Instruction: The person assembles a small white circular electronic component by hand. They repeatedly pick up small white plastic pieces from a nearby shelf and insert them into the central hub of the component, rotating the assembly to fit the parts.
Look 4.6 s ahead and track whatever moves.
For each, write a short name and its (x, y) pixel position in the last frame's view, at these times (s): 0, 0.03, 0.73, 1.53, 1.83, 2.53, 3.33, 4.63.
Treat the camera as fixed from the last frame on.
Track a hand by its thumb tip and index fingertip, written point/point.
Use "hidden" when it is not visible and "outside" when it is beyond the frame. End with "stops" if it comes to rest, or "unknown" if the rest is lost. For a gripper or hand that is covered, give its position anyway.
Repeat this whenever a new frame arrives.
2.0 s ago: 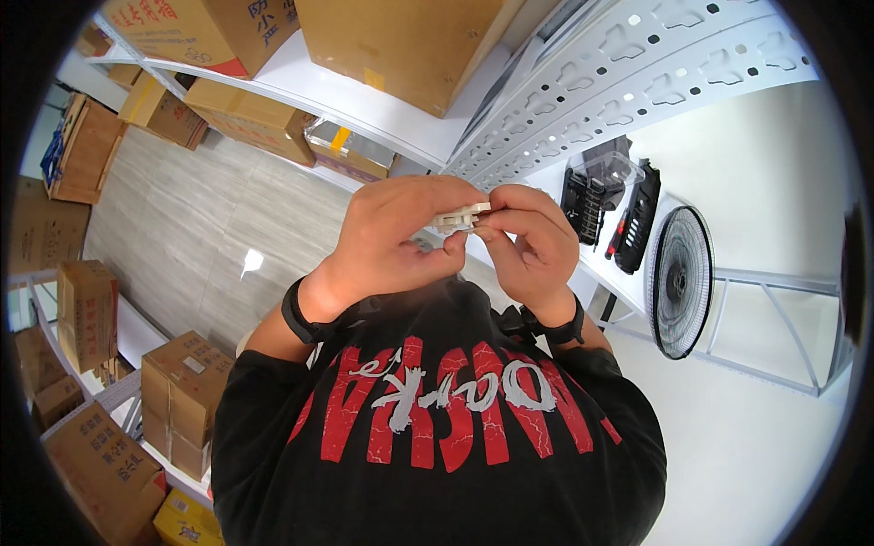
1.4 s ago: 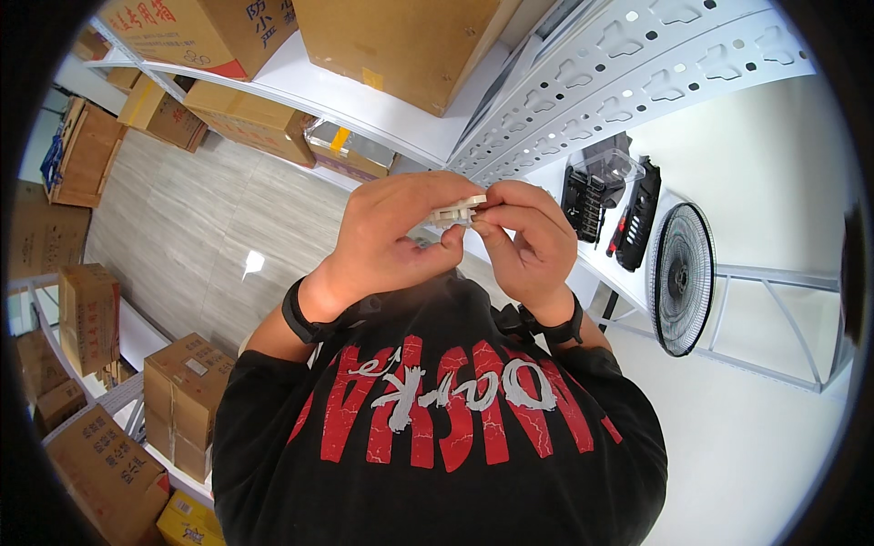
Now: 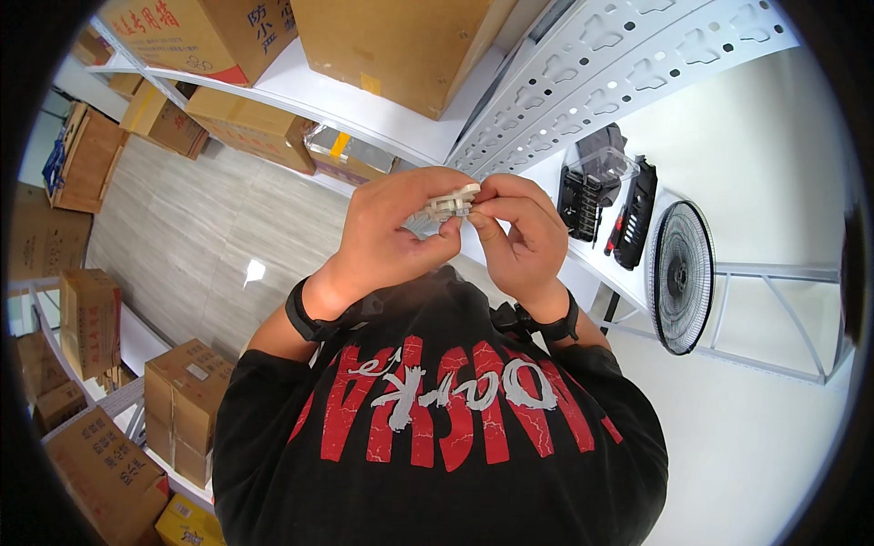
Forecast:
white circular electronic component: (449, 205) (449, 204) (447, 192) (450, 177) (450, 178) (449, 183) (452, 185) (439, 187)
small white plastic piece: (464, 213) (464, 212) (466, 203) (475, 196) (476, 197) (472, 203) (473, 202) (461, 198)
left hand: (448, 221)/(462, 181) (448, 221)/(461, 181) (448, 212)/(466, 171) (452, 211)/(465, 145) (455, 211)/(465, 140) (457, 208)/(466, 154) (464, 208)/(469, 159) (450, 203)/(460, 161)

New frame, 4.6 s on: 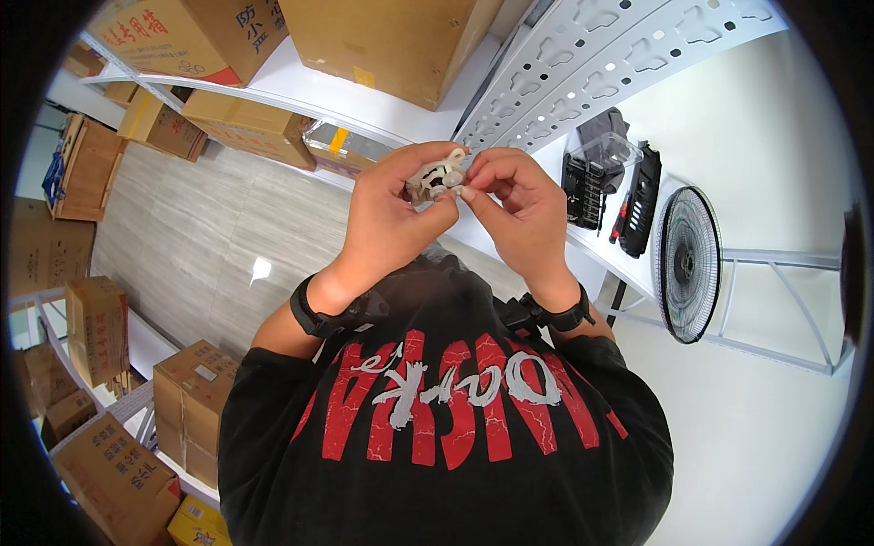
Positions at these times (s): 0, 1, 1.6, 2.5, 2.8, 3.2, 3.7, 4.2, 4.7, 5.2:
white circular electronic component: (434, 179) (433, 182) (433, 184) (462, 188) (474, 186) (442, 186) (429, 207) (442, 194) (490, 174) (507, 180)
small white plastic piece: (457, 190) (456, 190) (455, 193) (483, 200) (494, 197) hidden hidden hidden hidden hidden
small white plastic piece: hidden hidden hidden hidden hidden hidden (517, 153) (516, 164) (516, 187) (521, 188)
left hand: (447, 196)/(456, 151) (445, 197)/(452, 152) (447, 201)/(453, 158) (470, 201)/(480, 169) (479, 199)/(491, 169) (452, 194)/(455, 174) (435, 202)/(432, 180) (439, 196)/(441, 163) (502, 191)/(484, 132) (518, 202)/(503, 134)
right hand: (467, 194)/(476, 184) (466, 197)/(475, 186) (464, 199)/(475, 189) (489, 205)/(496, 187) (499, 202)/(505, 188) (558, 174)/(556, 164) (519, 159)/(513, 149) (539, 160)/(537, 155) (524, 189)/(517, 182) (533, 187)/(522, 181)

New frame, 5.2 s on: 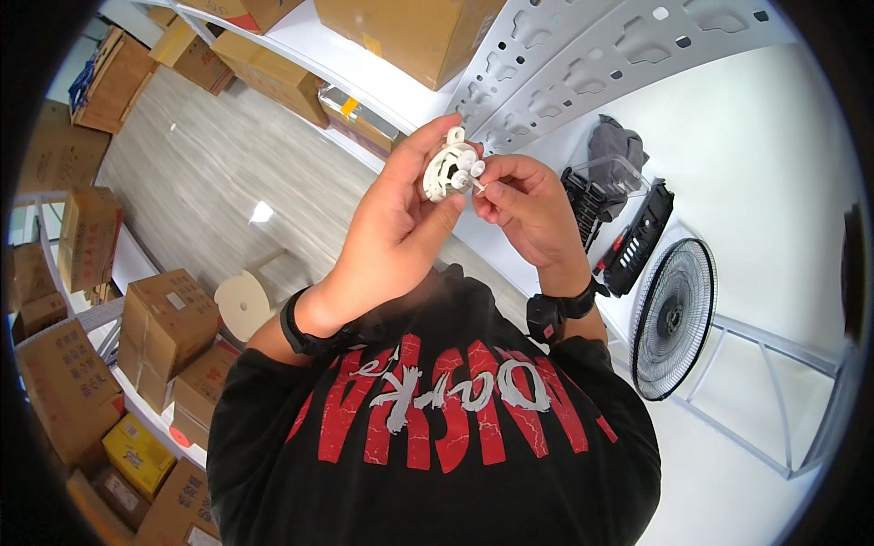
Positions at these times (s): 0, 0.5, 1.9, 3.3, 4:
left hand: (460, 197)/(457, 117) (460, 208)/(463, 127) (454, 206)/(457, 123) (462, 173)/(464, 125) (447, 153)/(463, 132)
right hand: (490, 186)/(480, 177) (492, 187)/(483, 179) (487, 183)/(476, 175) (470, 179)/(481, 174) (478, 194)/(474, 176)

